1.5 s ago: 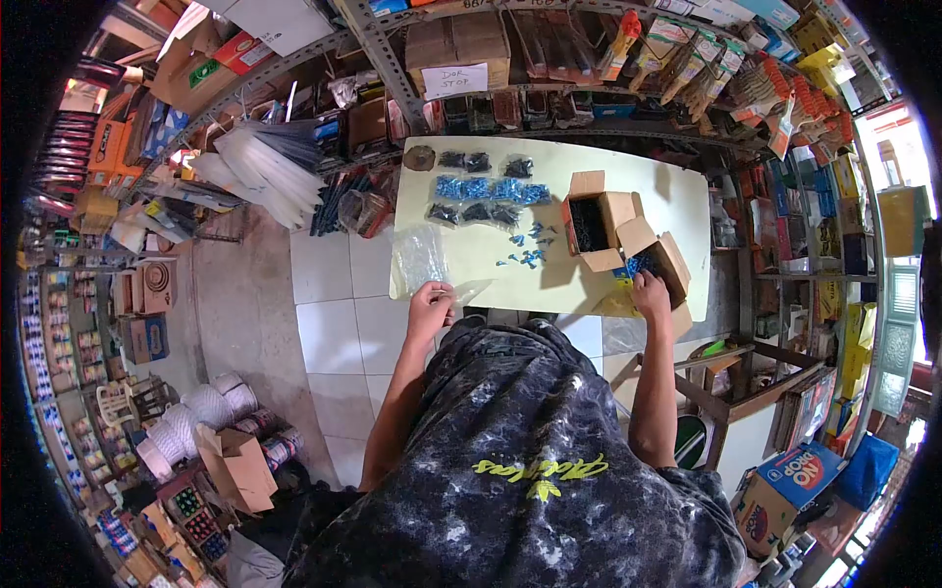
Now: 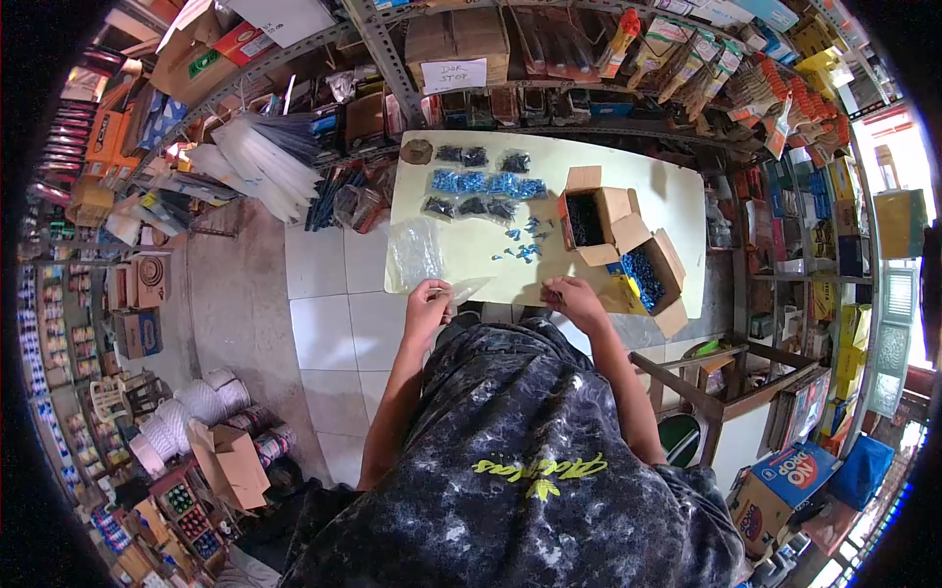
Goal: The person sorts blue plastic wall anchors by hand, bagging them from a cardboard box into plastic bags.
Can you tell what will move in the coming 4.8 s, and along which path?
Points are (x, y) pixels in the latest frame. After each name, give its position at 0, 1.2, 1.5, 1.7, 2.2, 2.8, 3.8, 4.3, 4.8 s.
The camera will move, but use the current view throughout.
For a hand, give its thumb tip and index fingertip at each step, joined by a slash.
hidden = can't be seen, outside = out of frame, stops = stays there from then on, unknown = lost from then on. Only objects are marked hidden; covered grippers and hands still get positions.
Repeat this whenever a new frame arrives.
handful of blue wall anchors: hidden hidden (637, 275) (650, 273) (628, 264) (535, 266) hidden hidden hidden
handful of blue wall anchors: hidden hidden hidden hidden hidden hidden hidden (616, 278) (537, 259)
right hand: (553, 285)/(544, 285) (629, 271)/(640, 268) (634, 275)/(642, 275) (653, 268)/(652, 272) (646, 260)/(633, 257) (546, 259)/(538, 263) (641, 278)/(647, 280) (624, 263)/(616, 268) (545, 249)/(539, 248)

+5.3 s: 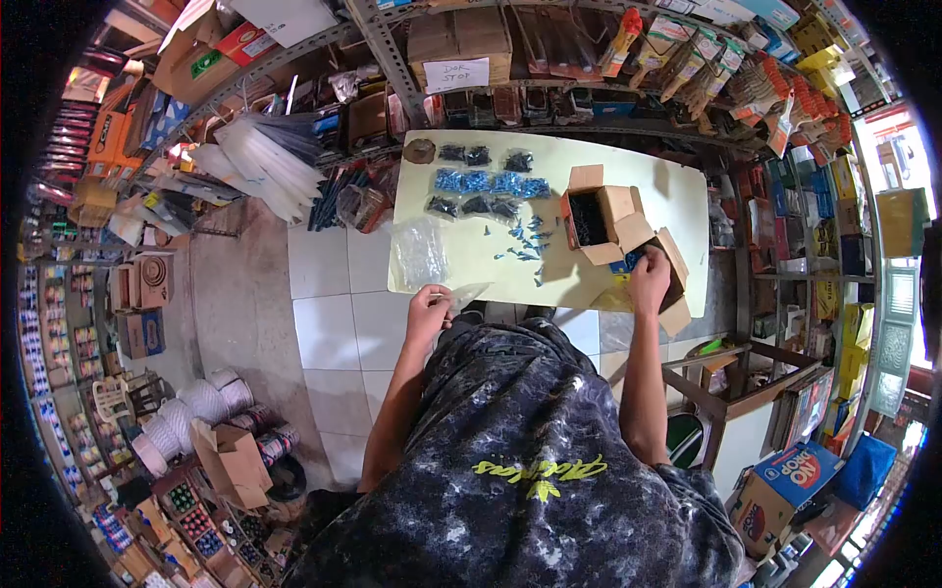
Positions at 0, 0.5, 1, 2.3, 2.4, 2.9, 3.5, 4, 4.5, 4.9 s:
handful of blue wall anchors: hidden hidden (650, 267) (550, 262) (546, 258) hidden hidden hidden hidden hidden
handful of blue wall anchors: hidden hidden hidden hidden hidden hidden hidden hidden (651, 267) (548, 276)
right hand: (644, 255)/(649, 249) (626, 265)/(639, 262) (650, 259)/(649, 262) (553, 264)/(549, 254) (551, 263)/(549, 251) (649, 259)/(642, 256) (632, 277)/(639, 283) (632, 278)/(643, 276) (652, 259)/(651, 268) (560, 270)/(550, 268)

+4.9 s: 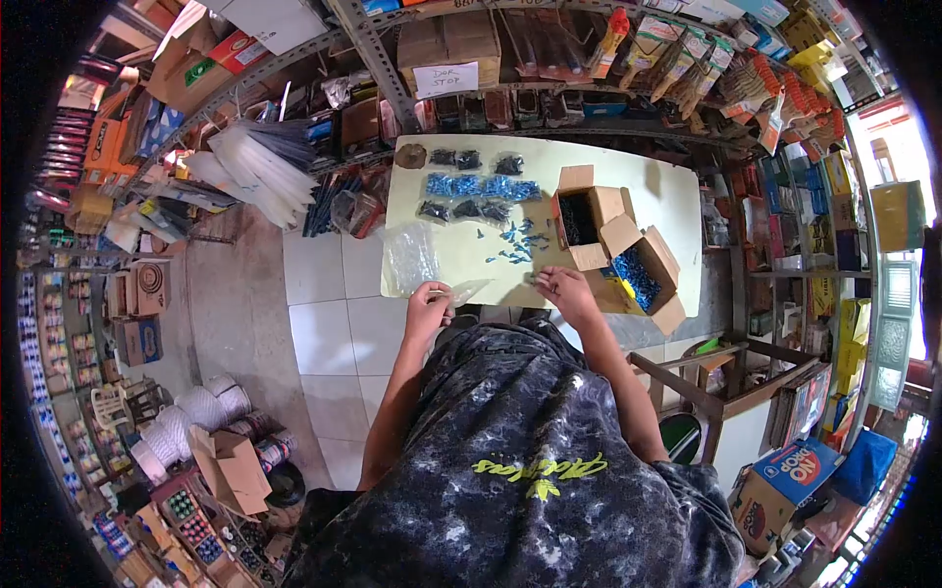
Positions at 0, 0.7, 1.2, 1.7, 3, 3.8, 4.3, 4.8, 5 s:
handful of blue wall anchors: hidden hidden hidden hidden (642, 266) (581, 283) (535, 256) hidden hidden
right hand: (551, 272)/(541, 270) (624, 256)/(616, 248) (624, 272)/(637, 265) (621, 273)/(628, 272) (642, 259)/(639, 263) (587, 266)/(575, 265) (539, 259)/(534, 252) (625, 270)/(638, 261) (619, 273)/(635, 263)

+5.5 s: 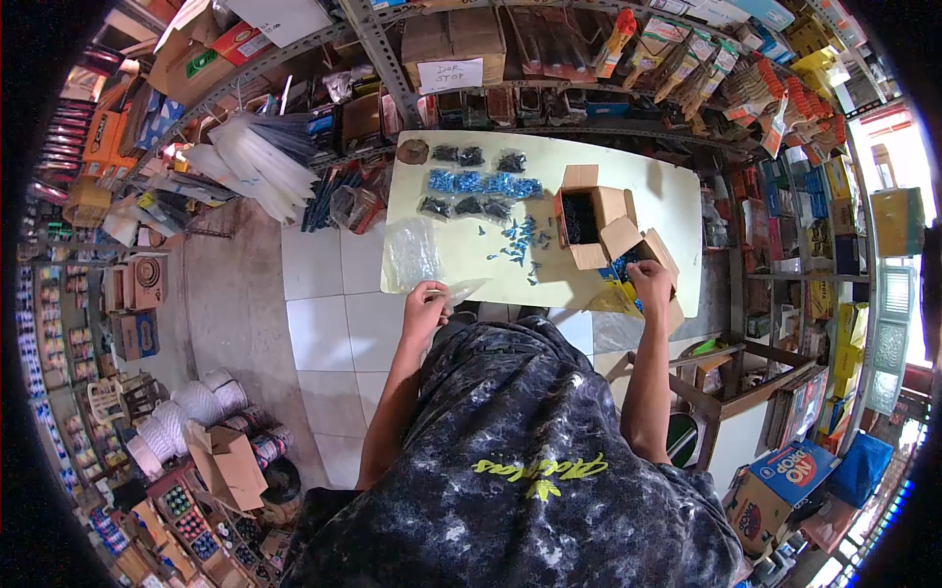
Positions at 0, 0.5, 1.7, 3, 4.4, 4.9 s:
right hand: (629, 266)/(633, 267) (652, 255)/(641, 254) (571, 272)/(560, 277) (601, 267)/(589, 273) (622, 275)/(632, 272) (655, 261)/(646, 265)

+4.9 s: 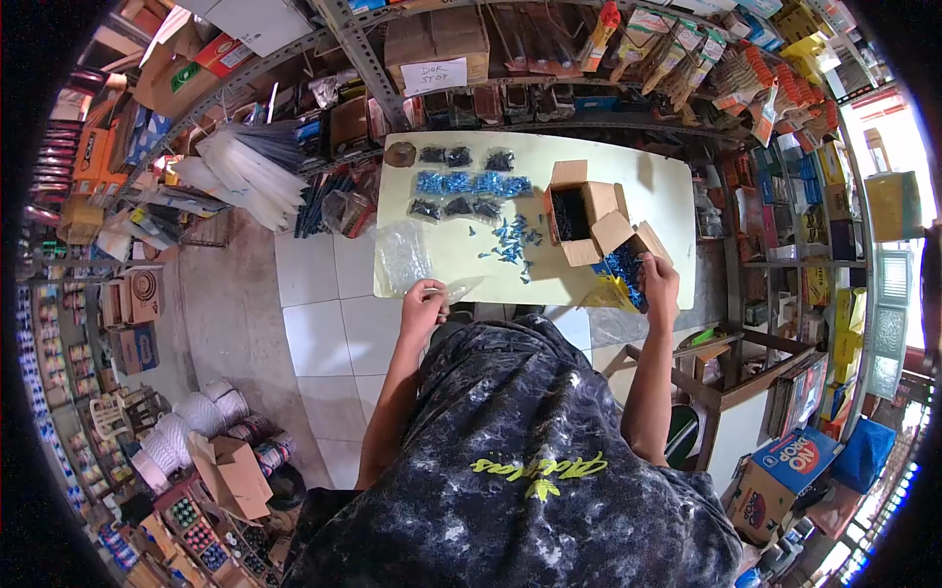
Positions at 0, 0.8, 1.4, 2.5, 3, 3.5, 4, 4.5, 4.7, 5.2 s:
handful of blue wall anchors: (642, 263) (535, 274) hidden hidden hidden hidden hidden hidden hidden hidden
handful of blue wall anchors: hidden hidden hidden (626, 270) (608, 268) (541, 257) hidden hidden hidden hidden
handful of blue wall anchors: hidden hidden hidden hidden hidden hidden hidden hidden (621, 273) (648, 267)
right hand: (647, 255)/(639, 260) (543, 272)/(536, 265) (626, 258)/(631, 249) (625, 270)/(632, 271) (620, 271)/(610, 262) (540, 266)/(537, 257) (619, 273)/(632, 267) (611, 272)/(621, 270) (619, 272)/(627, 274) (657, 261)/(649, 262)

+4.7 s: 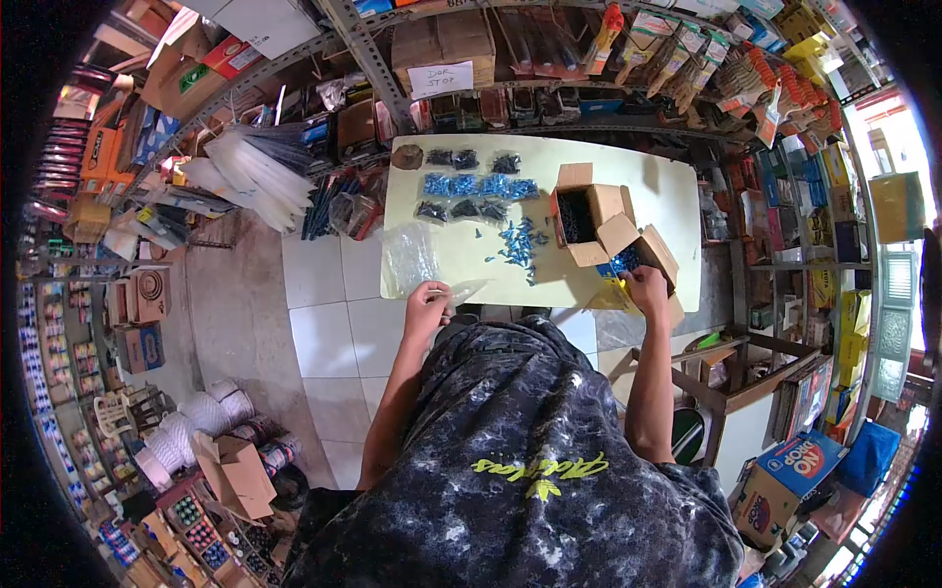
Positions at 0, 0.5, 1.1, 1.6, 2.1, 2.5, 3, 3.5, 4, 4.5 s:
handful of blue wall anchors: (627, 275) (653, 269) (564, 287) (536, 242) hidden hidden hidden hidden hidden hidden
handful of blue wall anchors: hidden hidden hidden hidden hidden hidden (633, 264) (583, 290) (532, 261) hidden
right hand: (625, 274)/(632, 276) (662, 263)/(654, 264) (563, 287)/(560, 289) (543, 257)/(542, 245) (624, 272)/(635, 266) (616, 272)/(632, 272) (634, 261)/(638, 267) (587, 276)/(583, 283) (541, 260)/(538, 255) (623, 272)/(634, 266)

